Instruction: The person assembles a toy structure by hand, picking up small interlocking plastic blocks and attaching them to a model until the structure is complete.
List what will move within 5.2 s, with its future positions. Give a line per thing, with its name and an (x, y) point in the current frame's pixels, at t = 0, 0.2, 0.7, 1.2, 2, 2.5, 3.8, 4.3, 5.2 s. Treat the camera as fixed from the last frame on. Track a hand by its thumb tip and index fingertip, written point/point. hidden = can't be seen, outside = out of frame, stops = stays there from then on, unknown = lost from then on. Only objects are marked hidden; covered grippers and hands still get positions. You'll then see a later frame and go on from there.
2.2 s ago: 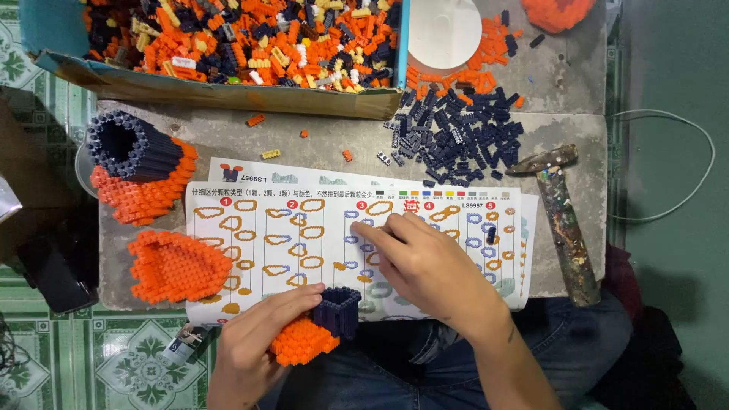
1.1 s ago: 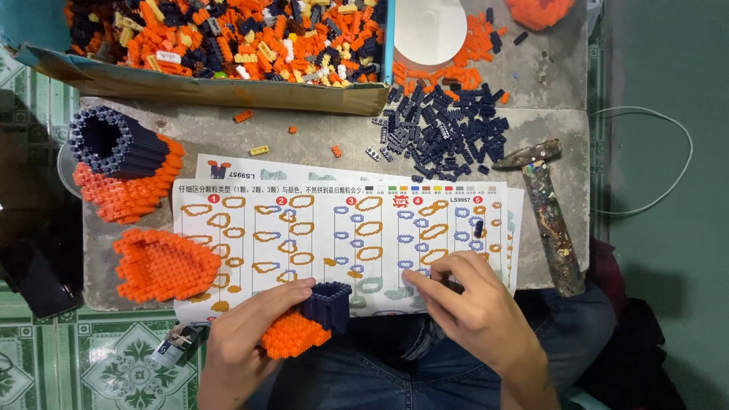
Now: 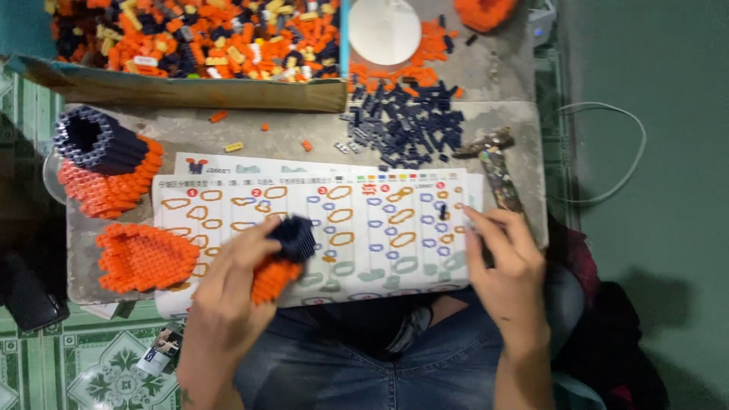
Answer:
small orange and navy block model: (282, 257) (287, 212) (277, 214) (268, 210) stops
navy block: (442, 212) (442, 212) (466, 216) (460, 219) (451, 223) (433, 237) (410, 236) hidden hidden
left hand: (295, 271)/(274, 241) (269, 237)/(282, 202) (290, 238)/(286, 218) (324, 137)/(331, 134) (395, 238)/(407, 226) (398, 239)/(403, 233) (401, 238)/(404, 234) (402, 237)/(404, 232) (398, 245)/(402, 231)
right hand: (471, 236)/(468, 209) (448, 228)/(451, 199) (465, 225)/(461, 206) (467, 218)/(463, 208) (447, 220)/(449, 220) (438, 237)/(434, 238) (420, 239)/(412, 238) (419, 239)/(414, 239) (418, 262)/(411, 241)

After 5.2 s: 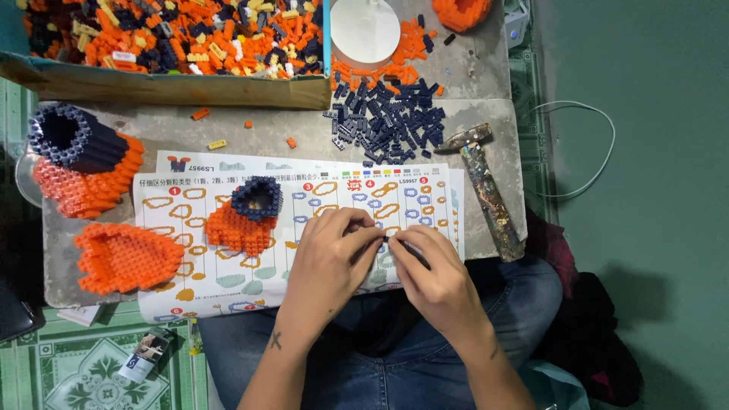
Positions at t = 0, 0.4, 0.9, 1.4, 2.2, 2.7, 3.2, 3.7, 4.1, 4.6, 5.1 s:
right hand: (399, 262)/(391, 241) (419, 278)/(415, 260) (400, 274)/(396, 253) (443, 259)/(440, 244) (445, 252)/(440, 236) (418, 177)/(414, 161) (439, 183)/(438, 166) (448, 253)/(450, 238) (424, 259)/(418, 244) (400, 246)/(393, 249) (400, 246)/(393, 249)

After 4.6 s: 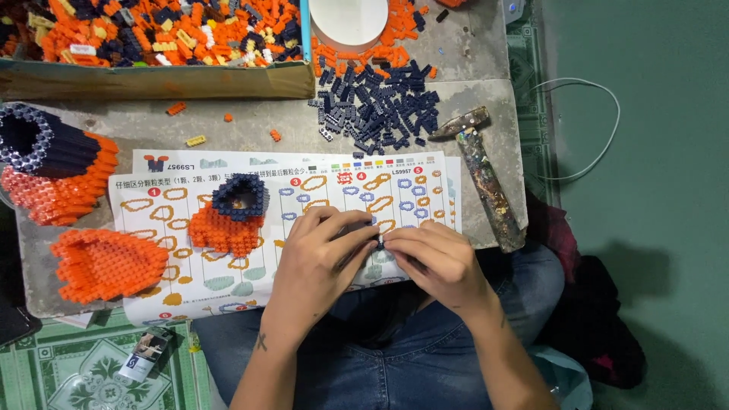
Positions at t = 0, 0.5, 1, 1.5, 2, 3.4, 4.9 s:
right hand: (393, 242)/(385, 246) (393, 242)/(385, 246) (394, 245)/(387, 247) (365, 147)/(375, 148) (364, 154)/(362, 154) (412, 246)/(415, 235) (401, 239)/(386, 239)

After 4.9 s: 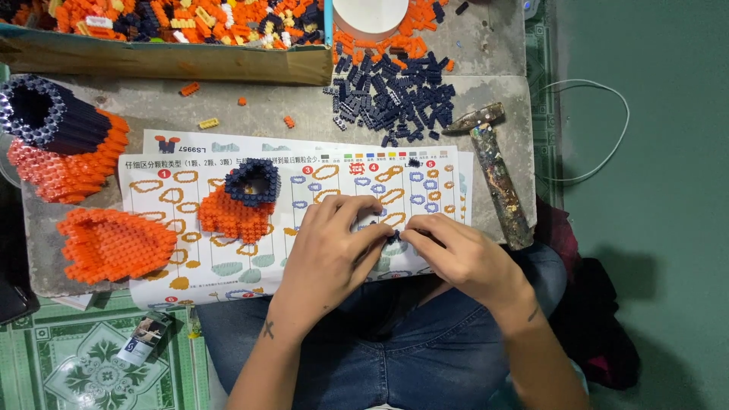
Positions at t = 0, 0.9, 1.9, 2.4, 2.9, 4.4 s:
left hand: (381, 240)/(390, 232) (385, 242)/(388, 233) (402, 257)/(409, 251) (406, 258)/(414, 249) (402, 265)/(405, 244) (389, 256)/(401, 243)
right hand: (415, 232)/(400, 232) (414, 234)/(402, 233) (407, 240)/(406, 226) (405, 240)/(404, 227) (401, 243)/(400, 226) (391, 236)/(387, 225)

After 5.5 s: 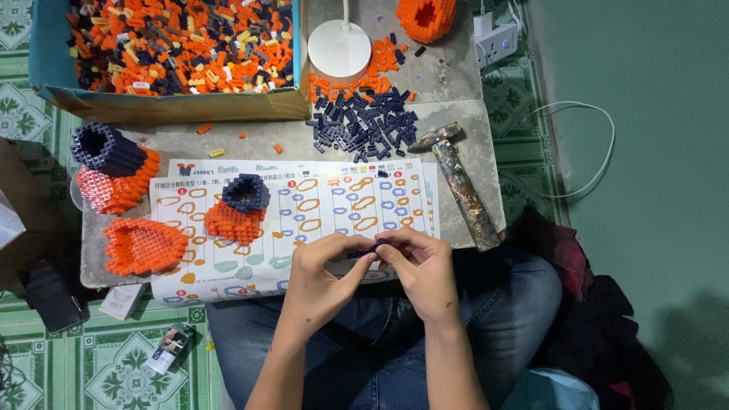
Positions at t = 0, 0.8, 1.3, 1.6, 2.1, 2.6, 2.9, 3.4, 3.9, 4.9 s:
navy block strip assembly: (367, 249) (375, 227) (376, 241) stops
left hand: (372, 256)/(378, 242) (363, 235)/(372, 229) (360, 245)/(370, 225) (360, 242)/(367, 220) (368, 248)/(367, 220) (368, 246)/(368, 221) (371, 247)/(369, 222) (374, 243)/(375, 235) (370, 238)/(372, 233) (373, 244)/(375, 239)
right hand: (377, 244)/(374, 238) (384, 234)/(379, 220) (379, 275)/(377, 247) (382, 272)/(377, 245) (386, 266)/(378, 242) (400, 268)/(390, 242) (419, 264)/(410, 242) (422, 193)/(414, 185) (396, 198)/(389, 193) (392, 240)/(380, 237)

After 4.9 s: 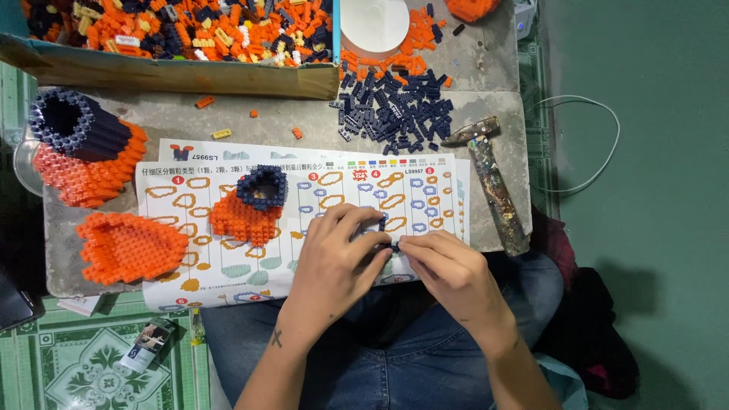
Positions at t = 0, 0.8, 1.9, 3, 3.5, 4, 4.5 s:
right hand: (409, 247)/(398, 245) (404, 262)/(398, 248) (438, 265)/(432, 248) (467, 176)/(458, 171) (436, 150)/(433, 147) (427, 213)/(418, 210) (408, 237)/(399, 236)

